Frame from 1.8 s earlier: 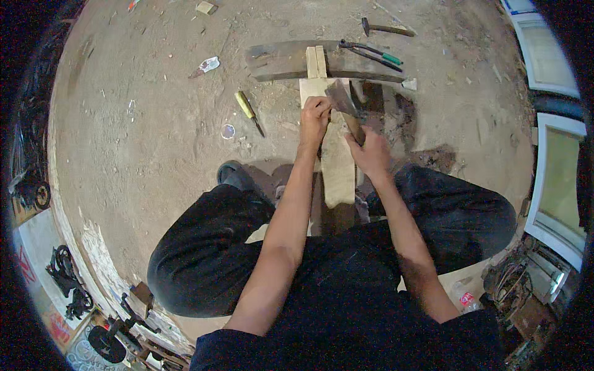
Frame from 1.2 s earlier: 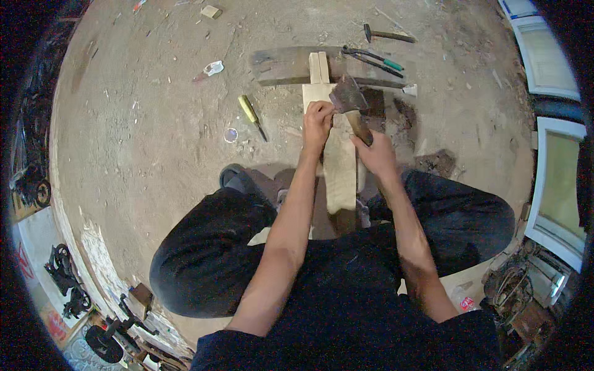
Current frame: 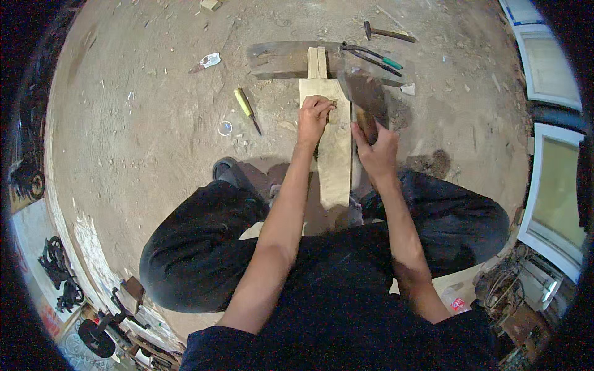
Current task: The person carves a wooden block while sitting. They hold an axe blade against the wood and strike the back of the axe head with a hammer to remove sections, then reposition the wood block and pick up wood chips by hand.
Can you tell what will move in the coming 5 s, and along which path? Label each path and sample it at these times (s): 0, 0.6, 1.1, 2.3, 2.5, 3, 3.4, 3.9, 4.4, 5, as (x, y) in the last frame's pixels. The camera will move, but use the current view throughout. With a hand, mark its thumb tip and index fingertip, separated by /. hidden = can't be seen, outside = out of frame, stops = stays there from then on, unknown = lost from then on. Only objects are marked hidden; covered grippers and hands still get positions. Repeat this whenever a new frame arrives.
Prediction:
axe with wooden handle: (368, 121) (358, 122) (361, 121) (348, 122) (363, 105) (353, 116) (376, 104) (364, 80) (355, 123) (364, 127)
metal nail: (332, 104) (332, 106) (332, 106) (324, 106) (323, 106) (323, 106) (323, 106) (323, 106) (320, 108) (318, 111)
left hand: (329, 109)/(333, 104) (330, 109)/(333, 104) (329, 109)/(332, 103) (306, 106)/(300, 97) (304, 105)/(299, 96) (306, 104)/(300, 96) (303, 105)/(299, 96) (303, 105)/(299, 97) (297, 108)/(298, 100) (322, 108)/(319, 108)
right hand: (352, 126)/(359, 123) (351, 133)/(360, 130) (352, 130)/(358, 126) (346, 137)/(353, 140) (350, 121)/(356, 125) (347, 133)/(354, 137) (355, 112)/(363, 119) (349, 96)/(360, 107) (360, 137)/(375, 132) (356, 136)/(356, 144)

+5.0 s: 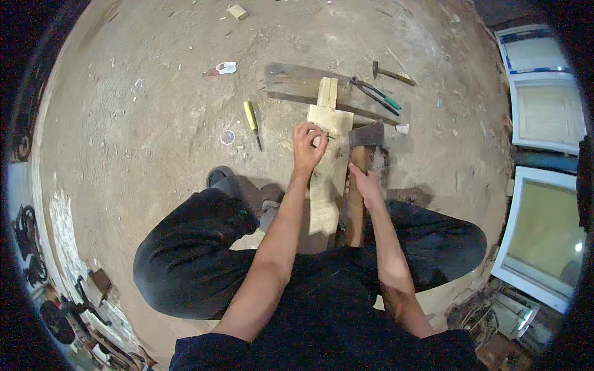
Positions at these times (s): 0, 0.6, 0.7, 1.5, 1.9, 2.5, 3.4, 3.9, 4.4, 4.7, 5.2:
metal nail: (329, 136) (334, 133) (335, 131) (343, 126) (336, 129) (336, 131) (337, 131) (341, 132) (341, 131) (349, 134) (337, 132)
left hand: (325, 135)/(322, 134) (319, 128)/(314, 125) (319, 126)/(316, 122) (327, 125)/(331, 122) (323, 127)/(326, 123) (324, 129)/(324, 126) (324, 129)/(318, 129) (323, 130)/(317, 129) (324, 131)/(318, 132) (328, 133)/(321, 133) (327, 132)/(328, 130)
right hand: (352, 165)/(350, 172) (345, 167)/(344, 176) (345, 167)/(344, 176) (345, 165)/(347, 175) (345, 166)/(347, 174) (345, 166)/(346, 174) (343, 167)/(345, 174) (341, 168)/(341, 174) (340, 168)/(341, 170) (340, 170)/(342, 171) (348, 161)/(350, 163)

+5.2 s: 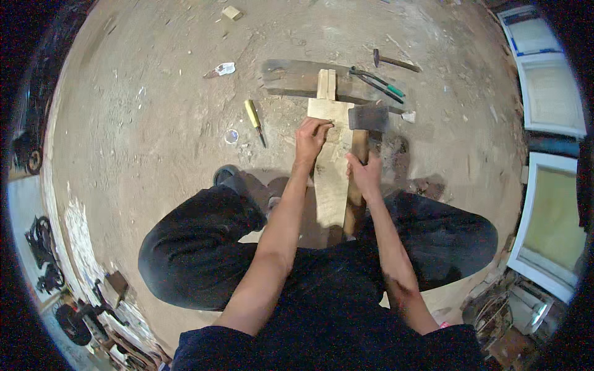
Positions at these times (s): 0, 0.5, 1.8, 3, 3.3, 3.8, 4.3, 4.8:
axe with wooden handle: (361, 142) (346, 142) (348, 145) (372, 139) (353, 143) (350, 144) (350, 147) (361, 141)
right hand: (351, 153)/(354, 155) (343, 151)/(349, 152) (343, 150)/(352, 149) (354, 140)/(359, 140) (344, 149)/(353, 148) (343, 151)/(352, 152) (340, 150)/(349, 146) (347, 144)/(356, 145)

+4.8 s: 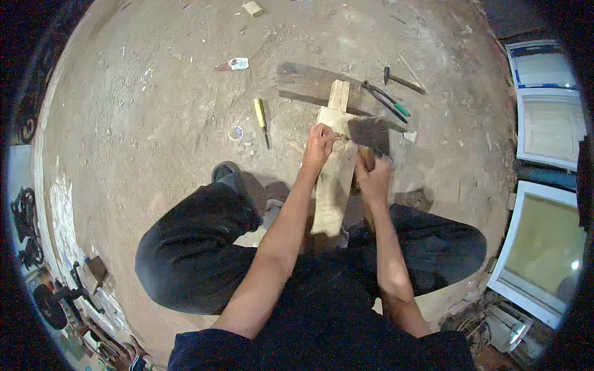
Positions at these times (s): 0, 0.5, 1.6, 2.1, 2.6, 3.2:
left hand: (334, 139)/(338, 135) (334, 140)/(337, 136) (334, 140)/(337, 135) (320, 138)/(328, 120) (313, 140)/(317, 119) (316, 139)/(320, 118)

